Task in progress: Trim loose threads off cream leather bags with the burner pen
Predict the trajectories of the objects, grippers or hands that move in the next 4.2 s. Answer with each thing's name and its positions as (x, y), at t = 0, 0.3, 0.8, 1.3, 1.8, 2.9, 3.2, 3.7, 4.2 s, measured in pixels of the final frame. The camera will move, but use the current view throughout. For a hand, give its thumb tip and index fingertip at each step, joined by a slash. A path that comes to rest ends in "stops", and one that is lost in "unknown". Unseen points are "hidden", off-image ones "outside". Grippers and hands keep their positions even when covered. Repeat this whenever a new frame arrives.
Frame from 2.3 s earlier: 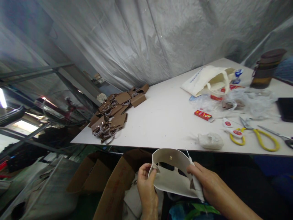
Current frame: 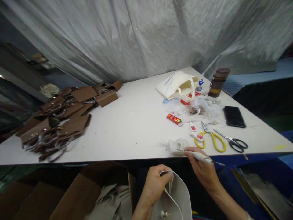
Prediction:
white thread burner pen: (201, 157) (196, 154) (195, 153) (198, 156) (197, 157) (195, 153) (192, 153) (189, 157) (186, 159)
cream leather bag: (173, 198) (173, 192) (173, 192) (176, 196) (178, 198) (168, 195) (164, 196) (167, 197) (167, 198)
left hand: (172, 175)/(174, 175) (171, 170)/(172, 171) (173, 170)/(173, 171) (176, 175)/(177, 175) (178, 176)/(178, 177) (167, 170)/(165, 171) (164, 172)/(162, 172) (166, 174)/(164, 174) (166, 174)/(164, 174)
right hand: (187, 153)/(185, 152) (183, 150)/(182, 150) (184, 149)/(182, 150) (185, 156)/(185, 166) (185, 157)/(186, 169) (183, 149)/(181, 149) (180, 149)/(179, 150) (178, 156)/(177, 165) (174, 160)/(174, 170)

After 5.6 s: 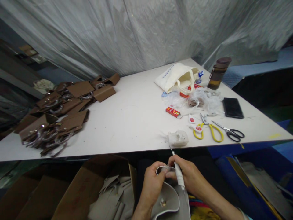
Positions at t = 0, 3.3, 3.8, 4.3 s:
white thread burner pen: (179, 175) (133, 158) stops
left hand: (168, 170)/(168, 170) (121, 185)/(122, 184) (133, 181)/(132, 180) (125, 192)/(124, 195)
right hand: (167, 172)/(170, 170) (128, 159)/(127, 152) stops

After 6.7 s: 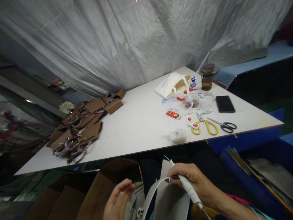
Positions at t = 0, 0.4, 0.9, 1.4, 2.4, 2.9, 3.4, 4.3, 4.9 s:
white thread burner pen: (189, 187) (187, 181) (195, 169) (208, 149) (187, 136) (191, 133) (186, 134) (193, 134) (188, 137)
cream leather bag: (167, 197) (169, 192) (178, 179) (184, 169) (177, 162) (180, 164) (182, 165) (176, 164) (176, 165)
right hand: (170, 182)/(170, 185) (171, 172)/(170, 174) (180, 158)/(178, 157) (193, 140)/(191, 140) (178, 134)/(177, 136) (181, 134)/(181, 142) (178, 135)/(181, 145) (182, 132)/(181, 136) (178, 135)/(177, 136)

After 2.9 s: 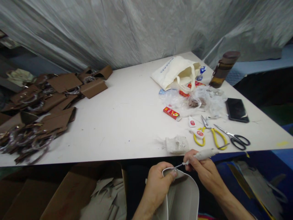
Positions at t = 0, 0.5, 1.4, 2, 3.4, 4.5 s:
white thread burner pen: (203, 155) (195, 154) (206, 157) (195, 158) (182, 153) (196, 210)
cream leather bag: (179, 196) (184, 200) (175, 197) (174, 197) (185, 208) outside
left hand: (175, 173)/(176, 172) (178, 177)/(179, 178) (171, 171)/(169, 172) (170, 173)/(166, 173) (180, 183)/(177, 183) (183, 201)/(181, 200)
right hand: (188, 154)/(185, 164) (183, 156)/(185, 169) (189, 150)/(185, 153) (181, 151)/(178, 152) (174, 158)/(182, 170) (180, 205)/(181, 199)

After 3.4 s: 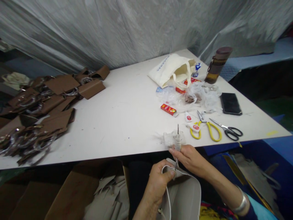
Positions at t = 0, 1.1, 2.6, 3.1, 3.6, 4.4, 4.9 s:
white thread burner pen: (178, 145) (191, 195) (190, 185) (197, 183) (228, 219) outside (192, 214)
cream leather bag: (181, 194) outside (161, 212) (156, 212) outside outside outside
left hand: (177, 173)/(174, 173) (179, 187)/(177, 187) unknown
right hand: (170, 150)/(178, 161) (177, 192)/(178, 186) (177, 177)/(182, 182) (182, 180)/(185, 184) (195, 208)/(193, 201) outside/(169, 219) (173, 201)/(173, 202)

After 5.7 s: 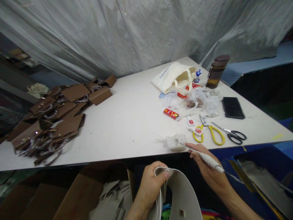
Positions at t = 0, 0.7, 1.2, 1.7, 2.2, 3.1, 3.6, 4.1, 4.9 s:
white thread burner pen: (210, 161) (193, 150) (198, 146) (195, 151) (203, 165) (190, 149) (193, 151) (192, 152) (202, 183)
cream leather bag: (176, 196) (177, 187) (179, 189) (182, 194) (181, 193) (169, 187) (169, 187) (171, 189) (175, 194)
left hand: (172, 173)/(169, 174) (172, 166)/(170, 167) (174, 170)/(174, 169) (177, 173)/(177, 174) (175, 172)/(175, 173) (164, 161)/(162, 161) (166, 162)/(165, 162) (167, 161)/(166, 161) (165, 163)/(164, 164)
right hand: (192, 153)/(187, 146) (180, 147)/(178, 146) (186, 146)/(184, 154) (184, 151)/(184, 163) (186, 161)/(186, 171) (179, 146)/(177, 146) (180, 151)/(177, 159) (178, 152)/(177, 159) (182, 171)/(174, 164)

